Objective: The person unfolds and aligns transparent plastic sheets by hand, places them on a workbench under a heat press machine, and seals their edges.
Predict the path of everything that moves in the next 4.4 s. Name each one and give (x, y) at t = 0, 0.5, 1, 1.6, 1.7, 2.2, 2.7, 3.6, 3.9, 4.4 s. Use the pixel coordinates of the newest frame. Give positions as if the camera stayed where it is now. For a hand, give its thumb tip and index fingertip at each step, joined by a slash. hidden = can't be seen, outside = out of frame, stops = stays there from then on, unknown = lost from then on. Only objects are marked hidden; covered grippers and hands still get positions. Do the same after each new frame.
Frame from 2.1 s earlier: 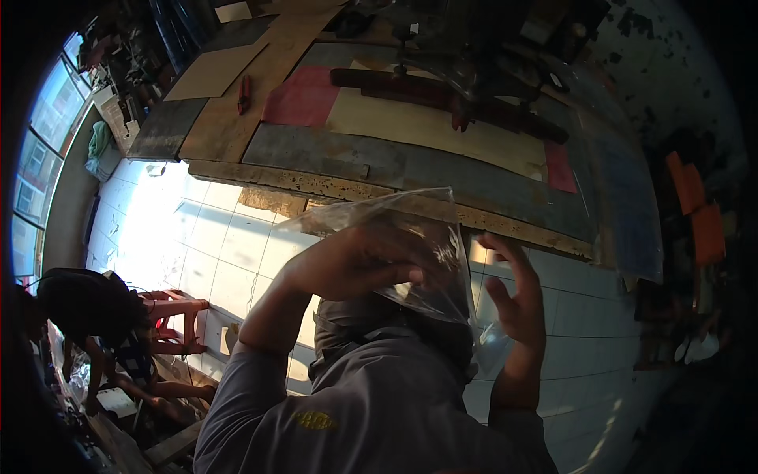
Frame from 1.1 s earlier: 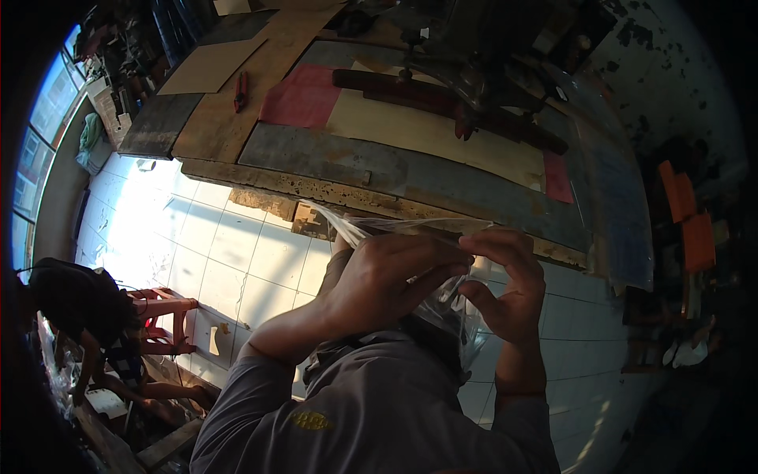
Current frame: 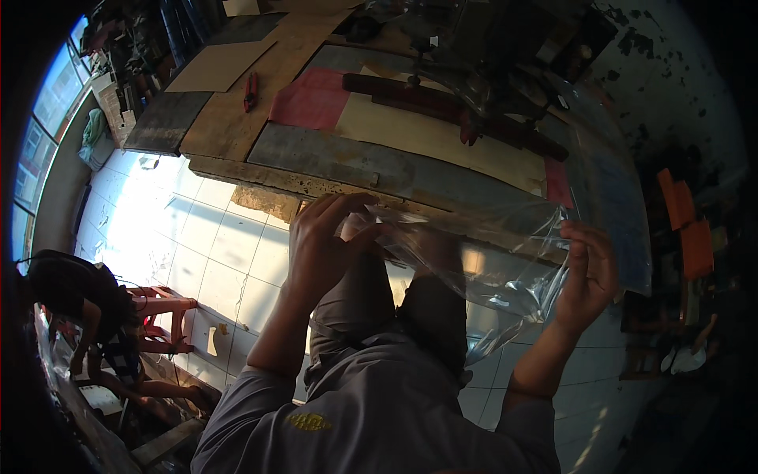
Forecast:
transparent plastic sheet: (480, 267) (467, 243) (455, 231) (456, 232) (455, 228) (462, 231) (466, 229) (451, 224) (451, 226) (452, 233)
left hand: (380, 230)/(371, 200) (388, 182)/(384, 168) (392, 170)/(391, 141) (399, 173)/(393, 160) (402, 174)/(399, 169) (403, 159)/(407, 166) (392, 151)/(400, 158) (366, 142)/(376, 147) (362, 142)/(371, 148) (350, 145)/(359, 153)
right hand: (570, 241)/(569, 234) (579, 217)/(571, 211) (544, 210)/(533, 209) (548, 211)/(540, 212) (552, 214)/(543, 212) (563, 219)/(558, 213) (570, 214)/(566, 208) (533, 236)/(542, 222) (531, 239)/(538, 236) (555, 219)/(551, 216)

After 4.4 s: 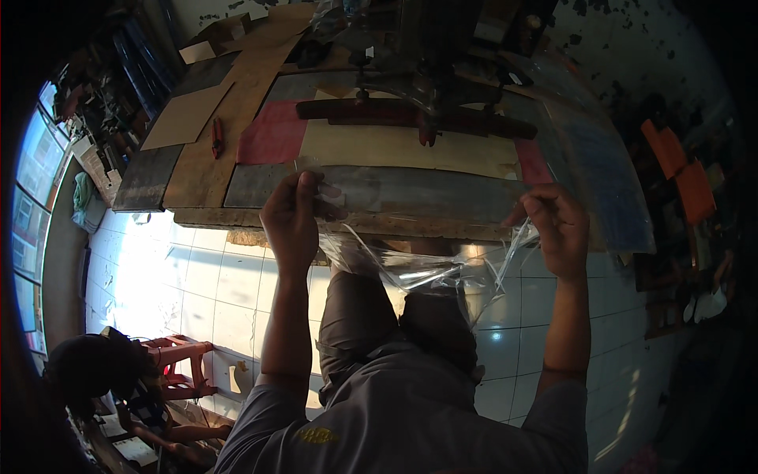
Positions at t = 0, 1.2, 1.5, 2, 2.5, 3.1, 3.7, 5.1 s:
transparent plastic sheet: (420, 241) (424, 230) (435, 230) (440, 226) (436, 224) (437, 250) (441, 252) (422, 206)
left hand: (307, 176)/(320, 180) (319, 163)/(331, 167) (336, 160)/(350, 162) (351, 156)/(364, 160) (348, 154)/(355, 158) (349, 224)/(352, 221) (338, 208)/(343, 210) (352, 149)/(349, 147)
right hand: (526, 203)/(522, 201) (536, 168)/(531, 169) (541, 165)/(536, 167) (545, 167)/(540, 170) (532, 164)/(528, 170) (521, 233)/(520, 229) (541, 219)/(541, 215) (494, 164)/(490, 156)

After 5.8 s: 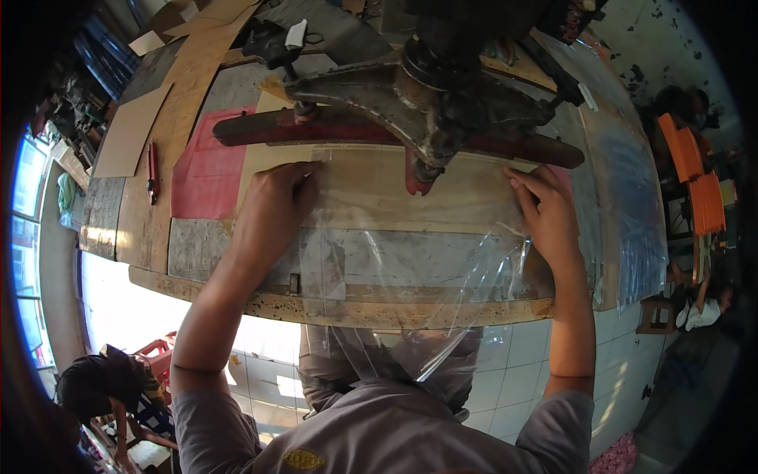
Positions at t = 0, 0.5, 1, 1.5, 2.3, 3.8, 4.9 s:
left hand: (314, 178)/(315, 162) (319, 179)/(323, 162) (319, 179)/(324, 161) (316, 188)/(318, 177) (287, 268)/(282, 253) (286, 269)/(285, 259) (285, 270)/(286, 258)
right hand: (518, 186)/(511, 171) (521, 188)/(514, 174) (524, 185)/(518, 168) (524, 195)/(518, 176) (558, 249)/(557, 235) (563, 253)/(574, 235) (559, 253)/(571, 236)

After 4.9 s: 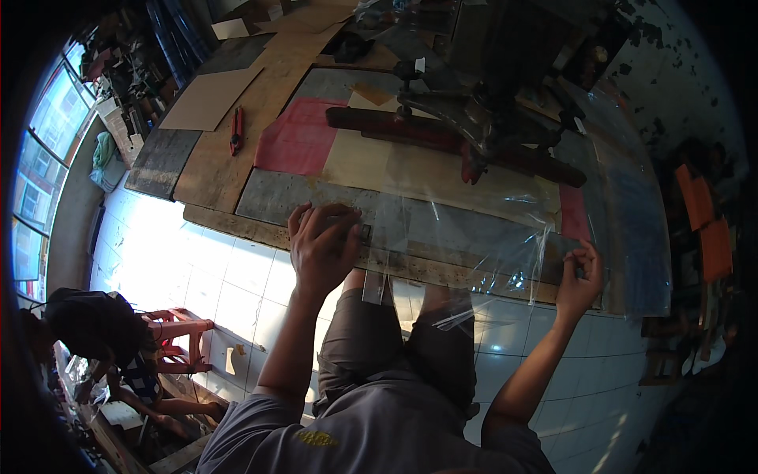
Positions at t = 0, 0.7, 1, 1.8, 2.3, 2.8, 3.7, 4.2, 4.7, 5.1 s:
transparent plastic sheet: (462, 235) (462, 235) (462, 235) (460, 234) (497, 284) (494, 288) (486, 297) (583, 341) (593, 422) (561, 435)
left hand: (353, 227)/(357, 216) (355, 228)/(357, 216) (358, 227)/(359, 213) (363, 227)/(357, 211) (410, 233)/(399, 194) (382, 236)/(377, 201) (381, 230)/(380, 203) (460, 288)/(449, 248) (517, 409)/(536, 344) (484, 421)/(519, 348)
right hand: (571, 256)/(581, 241) (569, 253)/(577, 242) (571, 242)/(573, 237) (553, 201)/(551, 207) (606, 282)/(604, 273) (628, 289)/(624, 276) (619, 298)/(617, 284) (676, 366)/(684, 340) unknown

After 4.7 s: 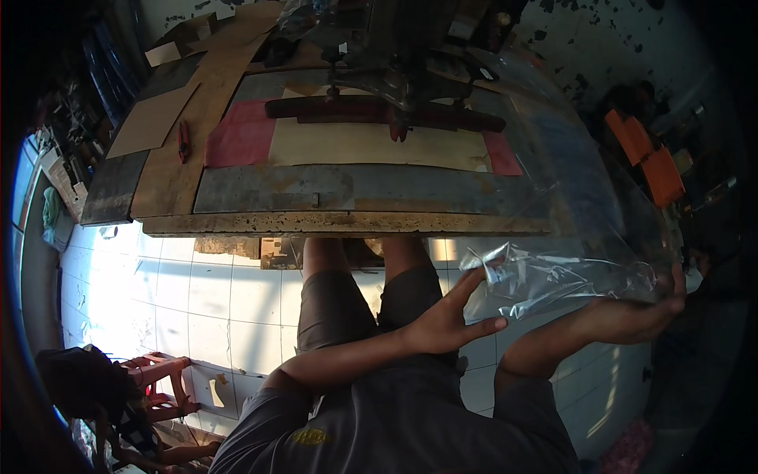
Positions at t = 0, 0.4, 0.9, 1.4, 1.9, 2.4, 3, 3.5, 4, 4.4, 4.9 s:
transparent plastic sheet: (568, 255) (547, 282) (508, 293) (457, 293) (455, 291) (405, 322) (406, 317) (421, 312) (426, 290) (427, 285) (427, 294)
left hand: (502, 329)/(498, 267) (473, 330)/(477, 247) (443, 231)/(456, 259) (458, 255)/(479, 248) (467, 268)/(474, 275) (444, 279)/(458, 275) (449, 293)/(460, 284) (438, 295)/(451, 279) (380, 290)/(376, 282) (352, 273)/(346, 268) (366, 271)/(361, 264)
right hand: (684, 305)/(671, 258) (652, 344)/(654, 288) (573, 283)/(589, 261) (501, 316)/(534, 266) (477, 337)/(501, 248) (449, 304)/(460, 256) (440, 304)/(448, 268) (452, 281)/(450, 265) (478, 271)/(474, 268) (509, 267)/(504, 267) (515, 257)/(505, 262)

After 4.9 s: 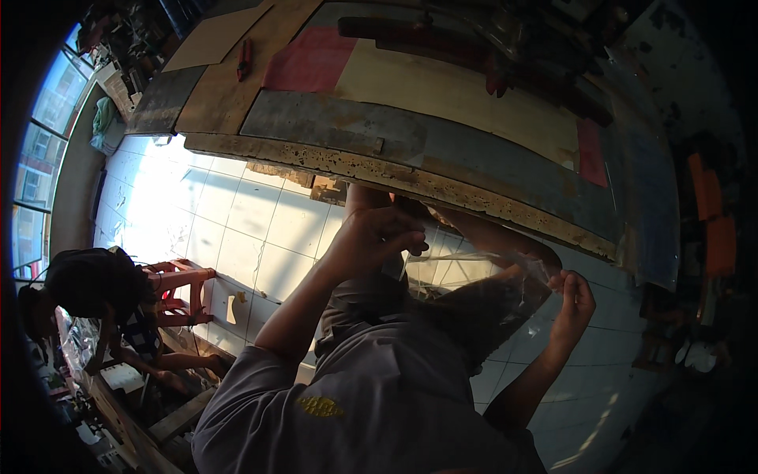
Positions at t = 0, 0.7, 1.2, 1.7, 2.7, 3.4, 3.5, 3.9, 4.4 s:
transparent plastic sheet: (474, 284) (464, 266) (453, 261) (437, 252) (476, 223) (474, 213) stops
left hand: (417, 237)/(414, 228) (458, 240)/(459, 228) (445, 233)/(458, 221) (430, 270)/(434, 264) (485, 169)/(481, 165) (473, 153)/(476, 134) (474, 156)/(476, 134) (475, 160)/(477, 134) (470, 159)/(478, 149)
right hand: (573, 274)/(561, 274) (447, 294)/(458, 262) (469, 276)/(480, 255) (448, 273)/(451, 270) (527, 183)/(526, 176) (532, 180)/(527, 161) (532, 180)/(528, 160) (533, 183)/(532, 160) (531, 186)/(526, 172)

